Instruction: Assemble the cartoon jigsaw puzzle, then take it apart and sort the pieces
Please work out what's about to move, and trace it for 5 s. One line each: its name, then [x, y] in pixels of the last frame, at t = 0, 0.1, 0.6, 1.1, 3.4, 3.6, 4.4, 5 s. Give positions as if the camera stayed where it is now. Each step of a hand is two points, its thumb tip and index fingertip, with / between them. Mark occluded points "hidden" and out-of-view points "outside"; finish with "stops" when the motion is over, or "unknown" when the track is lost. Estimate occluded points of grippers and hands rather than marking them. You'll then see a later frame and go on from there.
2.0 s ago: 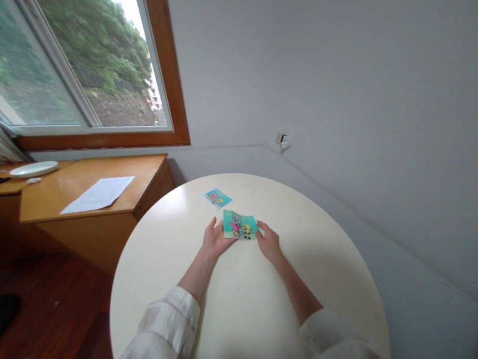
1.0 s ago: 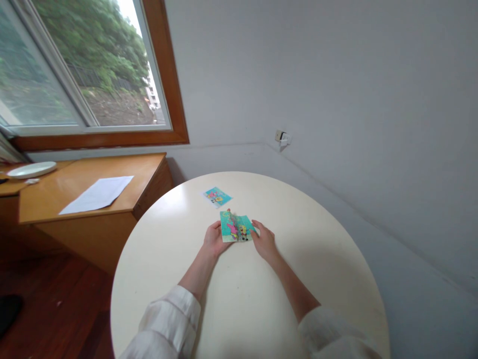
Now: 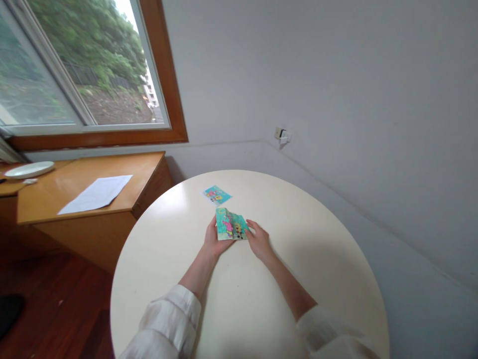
cartoon jigsaw puzzle pieces: [232, 225] [232, 225] [232, 226] [230, 225] [230, 219] [235, 200] [235, 202] [235, 205]
left hand: [222, 213]/[231, 215] [224, 214]/[231, 215] [223, 214]/[232, 215] [222, 214]/[232, 214] [232, 211]/[243, 210] [226, 194]/[230, 193] [231, 188]/[226, 191] [230, 194]/[228, 189]

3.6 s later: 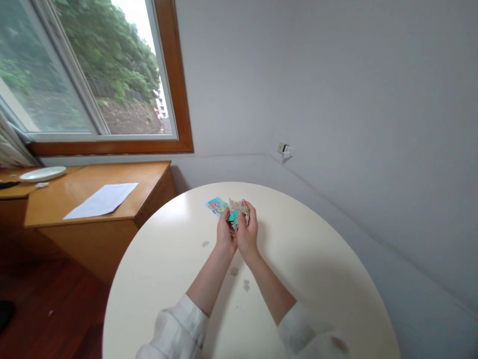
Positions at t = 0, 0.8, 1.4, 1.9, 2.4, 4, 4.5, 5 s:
left hand: [228, 208]/[233, 206] [234, 202]/[228, 205] [232, 208]/[231, 203] [230, 205]/[232, 202] [234, 210]/[235, 207] [237, 210]/[240, 211] [239, 215]/[236, 212] [234, 213]/[235, 210]

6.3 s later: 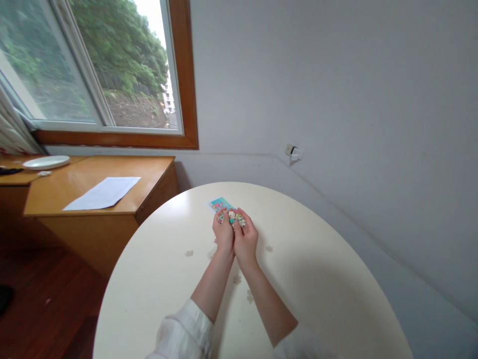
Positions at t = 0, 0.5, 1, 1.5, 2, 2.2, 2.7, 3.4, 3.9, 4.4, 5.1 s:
cartoon jigsaw puzzle pieces: [234, 218] [247, 223] [240, 223] [243, 227] [255, 228] [249, 227] [241, 229] [264, 223] [249, 223] hidden hidden
left hand: [228, 210]/[227, 210] [244, 213]/[248, 212] [238, 214]/[239, 208] [244, 221]/[246, 213] [254, 220]/[260, 217] [245, 219]/[250, 215] [236, 217]/[239, 210] [255, 215]/[263, 219] [247, 219]/[251, 212] [240, 219]/[244, 210] [255, 223]/[266, 222]
right hand: [235, 220]/[237, 209] [247, 213]/[251, 205] [243, 219]/[245, 212] [244, 221]/[242, 210] [256, 218]/[255, 211] [252, 217]/[248, 212] [246, 215]/[241, 209] [258, 214]/[255, 211] [254, 216]/[250, 211] [237, 217]/[235, 208] [256, 218]/[253, 210]

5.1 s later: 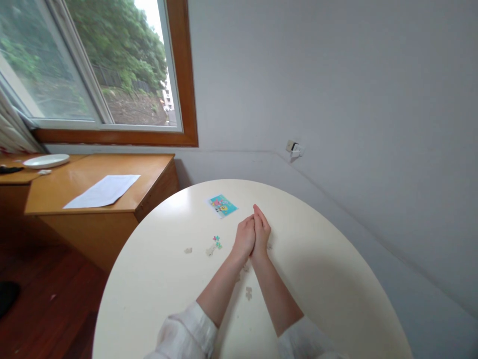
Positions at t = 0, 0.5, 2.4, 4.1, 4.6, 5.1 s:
left hand: [254, 220]/[265, 219] [247, 214]/[249, 207] [241, 214]/[246, 208] [241, 212]/[245, 207] unknown

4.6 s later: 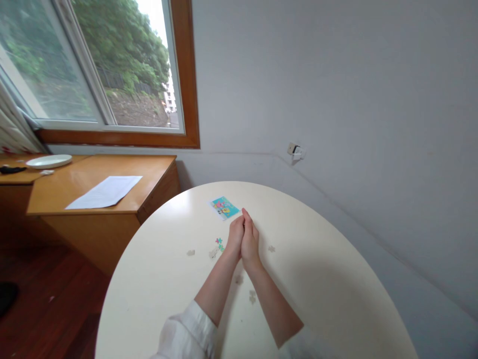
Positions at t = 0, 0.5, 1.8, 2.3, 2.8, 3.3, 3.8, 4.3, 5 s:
right hand: [247, 216]/[240, 211] [259, 217]/[254, 210] [244, 221]/[241, 212] [254, 221]/[249, 213] [247, 221]/[242, 216] [243, 222]/[240, 213] [248, 221]/[246, 214] [248, 226]/[244, 220] [245, 227]/[240, 226]

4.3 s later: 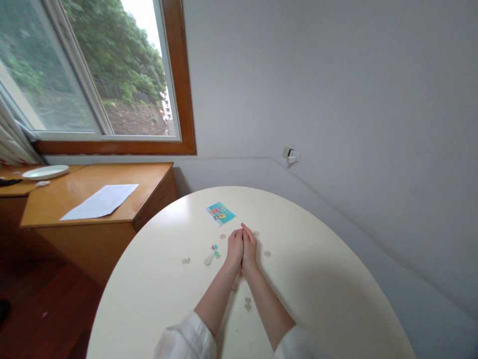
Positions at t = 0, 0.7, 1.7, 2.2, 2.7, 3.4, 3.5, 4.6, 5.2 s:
cartoon jigsaw puzzle pieces: hidden hidden hidden hidden hidden hidden hidden [233, 239] [235, 252]
left hand: [241, 232]/[248, 233] [236, 231]/[240, 233] [227, 224]/[231, 227] [228, 225]/[232, 225] [227, 227]/[231, 227] [228, 228]/[232, 228] [228, 228]/[232, 228] [226, 229]/[230, 228] [223, 231]/[228, 234]
right hand: [243, 231]/[240, 225] [240, 233]/[235, 232] [237, 233]/[231, 233] [235, 233]/[230, 236] [237, 234]/[232, 234] [237, 234]/[231, 234] [237, 234]/[231, 235] [238, 233]/[233, 232] [259, 225]/[253, 225]

